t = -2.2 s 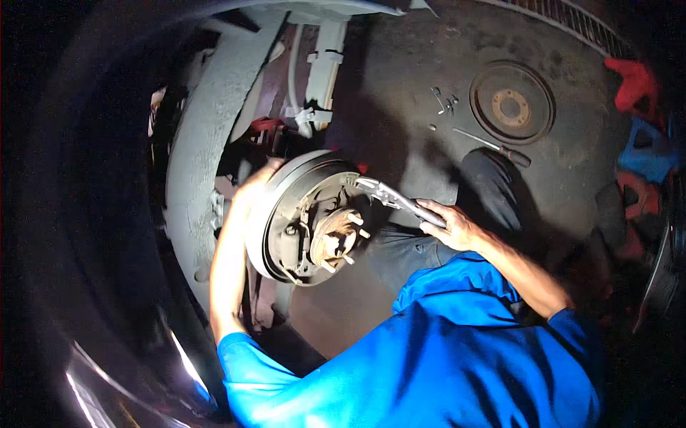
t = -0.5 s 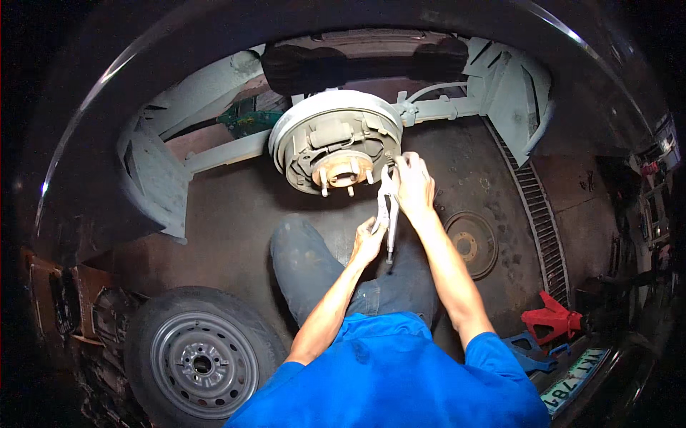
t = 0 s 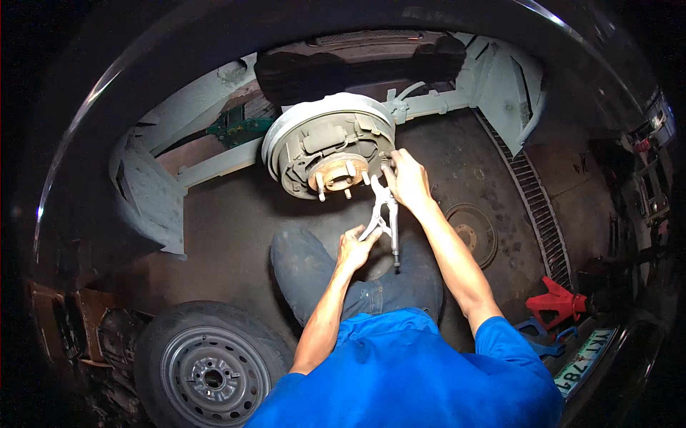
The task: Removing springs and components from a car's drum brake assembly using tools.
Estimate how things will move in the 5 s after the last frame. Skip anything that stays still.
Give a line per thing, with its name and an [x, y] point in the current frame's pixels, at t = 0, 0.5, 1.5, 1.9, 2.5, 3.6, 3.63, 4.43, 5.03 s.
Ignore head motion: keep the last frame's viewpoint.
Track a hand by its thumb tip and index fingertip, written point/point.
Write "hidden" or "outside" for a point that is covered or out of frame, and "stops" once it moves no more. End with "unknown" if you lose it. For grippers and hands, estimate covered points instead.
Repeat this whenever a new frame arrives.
silver locking pliers: [384, 212] [360, 241] [373, 275] [372, 269] stops
small hold-down spring: [384, 160] [411, 225] [410, 238] hidden hidden hidden hidden hidden hidden
left hand: [378, 232]/[367, 231] [352, 254]/[337, 251] [355, 279]/[345, 275] [360, 193]/[351, 197] [363, 198]/[360, 203] [387, 159]/[385, 163] [384, 159]/[383, 164] [389, 157]/[390, 161] [386, 160]/[398, 164]
right hand: [387, 167]/[390, 159] [413, 220]/[413, 217] [412, 245]/[413, 237] [404, 254]/[404, 249] [393, 184]/[394, 185] [390, 151]/[400, 148] [390, 151]/[399, 151] [394, 150]/[401, 150] [401, 152]/[409, 153]

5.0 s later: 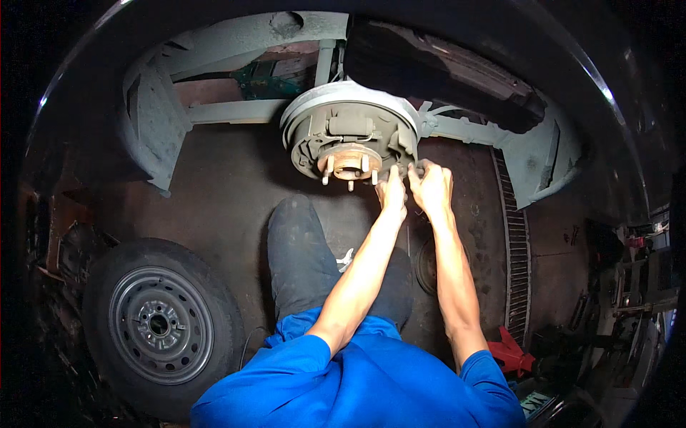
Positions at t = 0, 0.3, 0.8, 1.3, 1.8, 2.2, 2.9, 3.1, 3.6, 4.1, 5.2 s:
curved brake shoe: [408, 148] [409, 151] [420, 190] [393, 210] [393, 211] [388, 218] [381, 216] [378, 214] [379, 222] [402, 246] [276, 210]
small dark return spring: hidden hidden hidden hidden [330, 182] [325, 181] [316, 181] [312, 179] [317, 179] [336, 208] [252, 247]
left hand: [393, 165]/[404, 173] [382, 181]/[390, 188] [402, 189]/[406, 185] [345, 215]/[337, 217] [329, 179]/[332, 182] [327, 175]/[328, 178] [329, 179]/[317, 168] [322, 178]/[306, 161] [330, 177]/[320, 164] [337, 199]/[338, 200] [256, 240]/[256, 246]
right hand: [412, 163]/[419, 167] [410, 169]/[416, 172] [411, 199]/[411, 211] [391, 212]/[390, 222] [387, 216]/[383, 223] [378, 223]/[376, 226] [366, 219]/[360, 229] [369, 216]/[364, 228] [363, 221]/[357, 233] [396, 247]/[391, 253] [290, 208]/[300, 205]

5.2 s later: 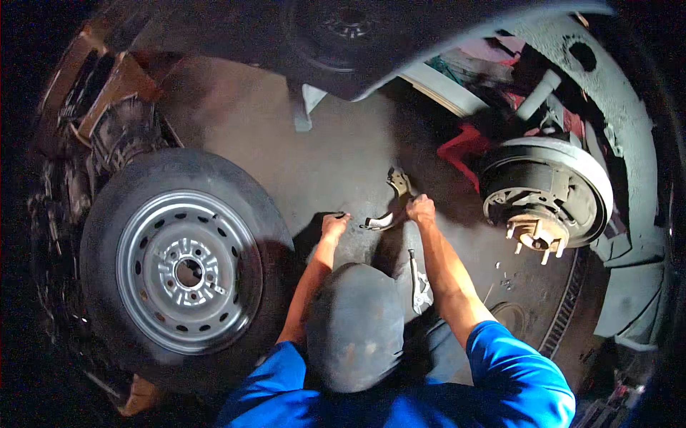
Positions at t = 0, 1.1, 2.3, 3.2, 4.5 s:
small dark return spring: [340, 215] [338, 204] [392, 210] [414, 221] hidden
left hand: [349, 212]/[344, 217] [350, 199]/[341, 200] [391, 206]/[392, 206] [386, 199]/[389, 183] [423, 185]/[424, 177]
right hand: [405, 201]/[414, 204] [382, 240]/[381, 249] [398, 214]/[400, 212] [414, 220]/[419, 218] [586, 215]/[574, 213]

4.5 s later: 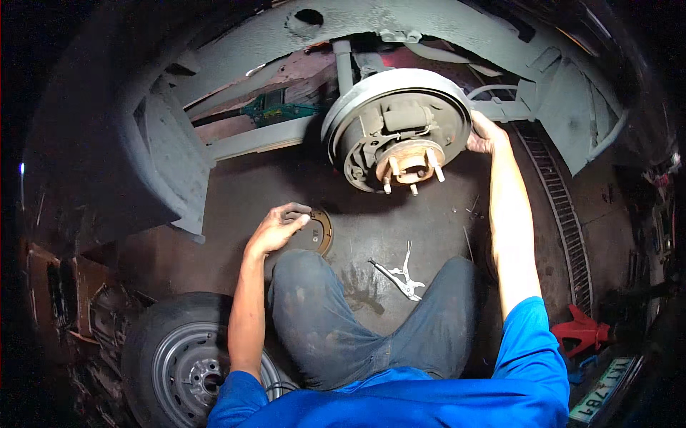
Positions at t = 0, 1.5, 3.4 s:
left hand: [306, 218]/[307, 211] [297, 254]/[277, 254] [289, 216]/[275, 218]
right hand: [456, 108]/[447, 118] [451, 115]/[448, 119] [407, 426]/[399, 427]

